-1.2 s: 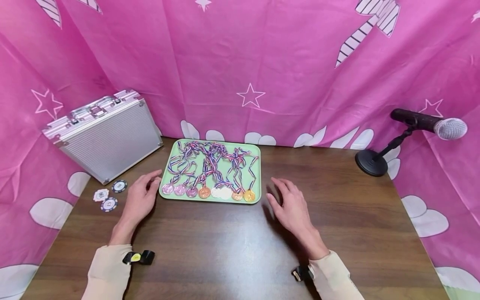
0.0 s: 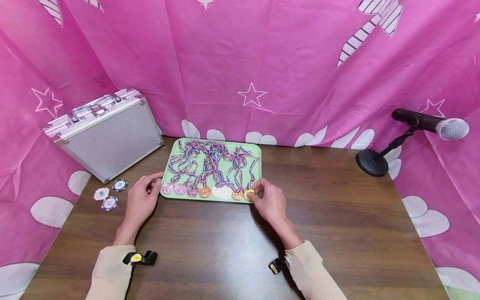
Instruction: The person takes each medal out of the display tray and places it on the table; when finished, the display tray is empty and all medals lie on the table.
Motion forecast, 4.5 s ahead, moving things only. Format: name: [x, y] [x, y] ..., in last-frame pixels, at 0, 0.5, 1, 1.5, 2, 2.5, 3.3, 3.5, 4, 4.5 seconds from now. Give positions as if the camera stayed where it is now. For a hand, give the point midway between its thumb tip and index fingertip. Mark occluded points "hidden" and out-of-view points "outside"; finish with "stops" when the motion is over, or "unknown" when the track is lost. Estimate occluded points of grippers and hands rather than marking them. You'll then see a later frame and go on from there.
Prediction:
gold medal with striped ribbon: [250, 195] [257, 164] [287, 129] [294, 128] [292, 111] [280, 169] [275, 191] stops
right hand: [243, 191] [252, 161] [284, 126] [290, 125] [287, 110] [274, 167] [268, 188] [269, 188] [259, 189] [233, 193]

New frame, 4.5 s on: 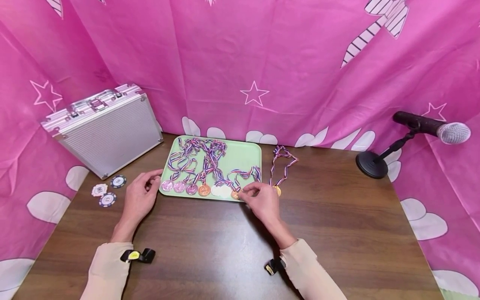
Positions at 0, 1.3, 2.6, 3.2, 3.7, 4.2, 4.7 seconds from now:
bronze medal with striped ribbon: [235, 194] [241, 192] [301, 137] [310, 137] [292, 188] [286, 193] [286, 192]
right hand: [233, 192] [236, 188] [296, 132] [305, 134] [285, 184] [280, 190] [280, 188]

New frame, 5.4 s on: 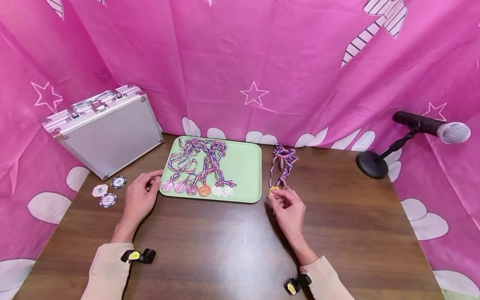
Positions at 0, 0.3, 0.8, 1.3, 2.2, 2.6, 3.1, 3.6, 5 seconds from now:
silver medal with striped ribbon: [227, 191] [227, 191] [227, 191] [227, 191] [242, 164] [263, 146] [318, 120] [312, 162] [299, 194]
right hand: [263, 194] [246, 193] [224, 191] [221, 191] [238, 160] [259, 141] [314, 116] [306, 159] [294, 191]

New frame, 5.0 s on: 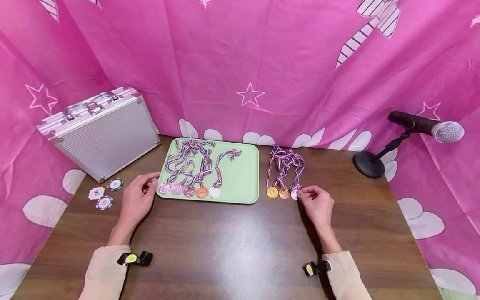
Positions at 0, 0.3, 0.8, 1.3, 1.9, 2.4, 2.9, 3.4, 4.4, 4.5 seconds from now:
silver medal with striped ribbon: [215, 192] [215, 192] [215, 192] [215, 192] [215, 192] [216, 192] [228, 187] [252, 164] [313, 165] [310, 174]
right hand: [292, 191] [294, 192] [279, 189] [241, 191] [212, 190] [208, 190] [222, 181] [247, 158] [308, 160] [306, 170]

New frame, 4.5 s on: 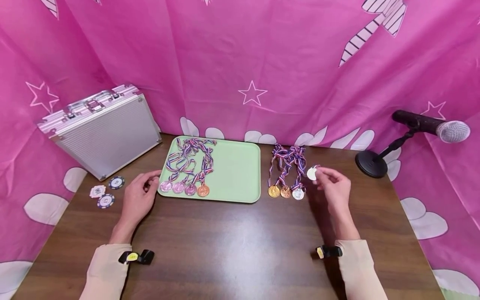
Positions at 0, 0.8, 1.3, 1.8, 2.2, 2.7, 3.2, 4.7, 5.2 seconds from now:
silver medal with striped ribbon: [312, 173] [309, 195] stops
bronze medal with striped ribbon: [203, 191] [203, 191] [203, 191] [203, 191] [203, 191] [203, 191] [203, 191] [210, 189] [229, 169]
right hand: [307, 169] [303, 191] [306, 193] [291, 193] [261, 191] [229, 190] [204, 187] [203, 185] [224, 164]

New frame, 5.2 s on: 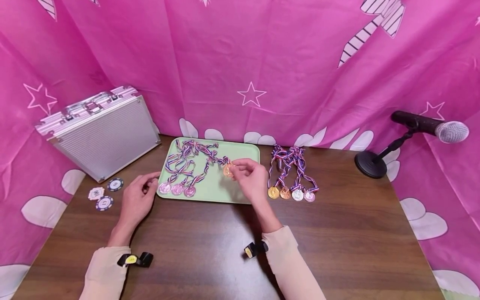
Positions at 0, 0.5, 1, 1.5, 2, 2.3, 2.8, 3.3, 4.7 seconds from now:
bronze medal with striped ribbon: [229, 170] [246, 162] [251, 158] [269, 154] [332, 122] [332, 136] [323, 183] [322, 198] hidden
right hand: [223, 166] [240, 158] [246, 155] [265, 150] [328, 118] [328, 133] [316, 178] [315, 192] [305, 188]

